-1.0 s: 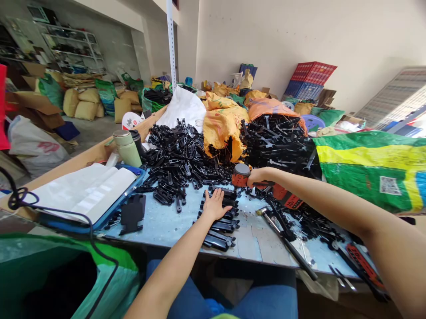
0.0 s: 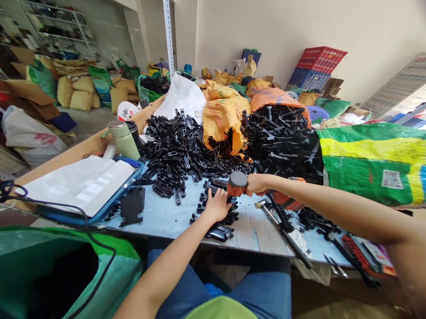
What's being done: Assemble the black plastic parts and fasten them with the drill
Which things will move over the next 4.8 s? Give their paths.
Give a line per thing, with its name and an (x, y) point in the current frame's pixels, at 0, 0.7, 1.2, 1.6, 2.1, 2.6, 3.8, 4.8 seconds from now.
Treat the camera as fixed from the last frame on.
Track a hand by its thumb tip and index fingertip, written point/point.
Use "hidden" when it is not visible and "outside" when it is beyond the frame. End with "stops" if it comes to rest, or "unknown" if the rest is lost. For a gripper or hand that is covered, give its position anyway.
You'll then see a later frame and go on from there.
orange and grey cordless drill: (260, 189) (261, 205) (263, 216) (297, 217) (328, 217) (298, 216) stops
bunch of assembled black plastic parts: (216, 213) (216, 213) (216, 213) (216, 213) (216, 213) (216, 213) (216, 254) hidden
left hand: (231, 203)/(228, 193) (231, 238)/(228, 211) (230, 238)/(229, 212) (229, 234)/(228, 210) (229, 236)/(229, 213) (225, 246)/(226, 244) (212, 253)/(205, 244) (39, 288)/(27, 277)
right hand: (251, 196)/(251, 196) (256, 216)/(255, 215) (257, 229)/(257, 224) unknown

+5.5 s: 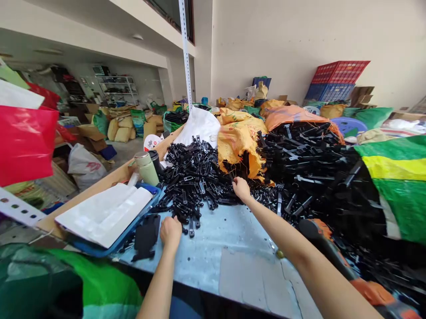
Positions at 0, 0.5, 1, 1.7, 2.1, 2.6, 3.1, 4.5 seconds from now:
black plastic slotted body: hidden (234, 176) (263, 202) (261, 268) (258, 263) (254, 262) (246, 262) (247, 265)
short black plastic arm: hidden (226, 253) (232, 262) (233, 261) (245, 257) hidden hidden (236, 282)
left hand: (176, 217)/(174, 221) (220, 254)/(227, 254) (225, 265)/(233, 256) (235, 268)/(238, 254) (250, 262)/(251, 246) (243, 255)/(245, 243) (241, 261)/(251, 251) (253, 209)/(254, 209)
right hand: (234, 183)/(234, 182) (233, 182)/(236, 181) (259, 210)/(260, 197) (267, 281)/(261, 260) (261, 267)/(252, 245) (254, 272)/(249, 246) (282, 204)/(285, 192) (275, 230)/(275, 230)

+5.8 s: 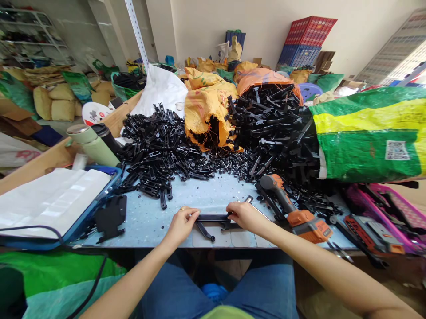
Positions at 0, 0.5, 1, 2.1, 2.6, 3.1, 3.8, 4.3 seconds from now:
black plastic slotted body: (213, 218) (220, 219) (216, 222) (216, 187) (215, 184) stops
black plastic slotted body: hidden hidden hidden hidden (216, 153) (227, 212) (223, 225) (230, 216)
left hand: (199, 211)/(201, 212) (225, 227)/(222, 211) (232, 232)/(228, 219) (232, 191)/(224, 179) (166, 165)/(163, 165) (162, 157)/(158, 159) (180, 173)/(183, 169) (219, 207)/(222, 195)
right hand: (231, 215)/(228, 214) (233, 230)/(229, 214) (237, 230)/(228, 218) (207, 145)/(208, 144) (217, 157)/(221, 150) (233, 219)/(231, 205) (223, 235)/(218, 220) (231, 199)/(224, 193)

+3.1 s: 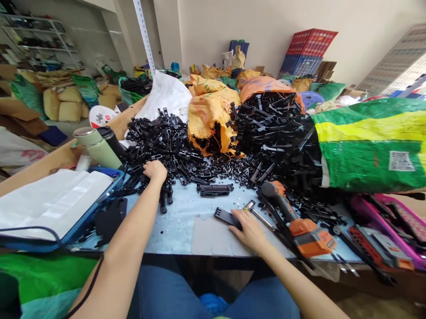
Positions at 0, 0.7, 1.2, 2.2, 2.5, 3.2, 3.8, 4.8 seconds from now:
black plastic slotted body: (228, 218) (223, 232) (231, 223) (224, 231) (208, 224) (206, 227) (204, 231) (211, 224)
short black plastic arm: hidden hidden (220, 209) (206, 239) (203, 248) hidden hidden (204, 238)
black wrench-shaped lever: hidden hidden hidden hidden (250, 230) (242, 243) (232, 236) (241, 229)
left hand: (164, 161)/(159, 163) (181, 177)/(185, 174) (219, 214)/(223, 202) (220, 232)/(232, 227) (206, 226)/(213, 219) (220, 230)/(224, 222) (228, 242)/(224, 227) (220, 172)/(220, 173)
right hand: (233, 226)/(232, 212) (224, 243)/(219, 226) (232, 205)/(225, 199) (273, 205)/(271, 195) (259, 224)/(248, 212) (246, 246)/(244, 238) (232, 241)/(235, 235) (230, 172)/(232, 169)

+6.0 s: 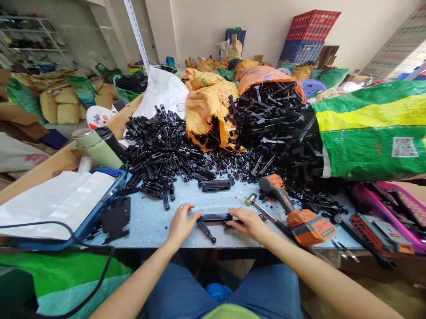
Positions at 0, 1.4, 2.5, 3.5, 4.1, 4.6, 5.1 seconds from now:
black plastic slotted body: (215, 217) (215, 192) stops
black plastic slotted body: hidden hidden (233, 222) (225, 215) (226, 221) (212, 221) (209, 227)
short black plastic arm: hidden hidden (200, 200) (215, 212) (213, 229) (212, 241) (210, 240)
black wrench-shaped lever: hidden hidden hidden hidden hidden (242, 217) (236, 232)
left hand: (201, 211)/(197, 207) (228, 194)/(219, 185) (191, 205)/(199, 194) (214, 214)/(217, 203) (220, 221)/(230, 217) (221, 223)/(225, 216) (231, 238)/(230, 221)
right hand: (230, 222)/(228, 215) (214, 152)/(213, 152) (259, 233)/(245, 224) (228, 222)/(224, 204) (254, 161)/(257, 154) (249, 224)/(245, 218) (242, 235)/(246, 230)

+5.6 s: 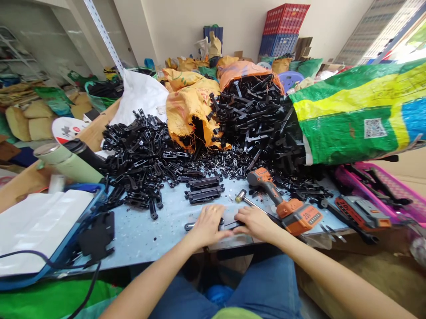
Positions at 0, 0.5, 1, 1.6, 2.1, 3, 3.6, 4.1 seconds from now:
black plastic slotted body: (203, 225) (206, 226) (206, 226) (206, 226) (206, 226) (230, 263) (203, 197) (200, 200)
left hand: (231, 226)/(226, 207) (218, 169)/(215, 165) (179, 204)/(182, 199) (181, 228)/(182, 225) (186, 231)/(191, 225) (208, 267)/(231, 241) (204, 200)/(201, 188) (155, 183)/(151, 187)
right hand: (234, 229)/(238, 221) (230, 171)/(227, 171) (229, 189)/(226, 189) (226, 207)/(222, 206) (224, 218)/(223, 223) (238, 224)/(220, 217) (194, 155)/(189, 154) (194, 175)/(191, 167)

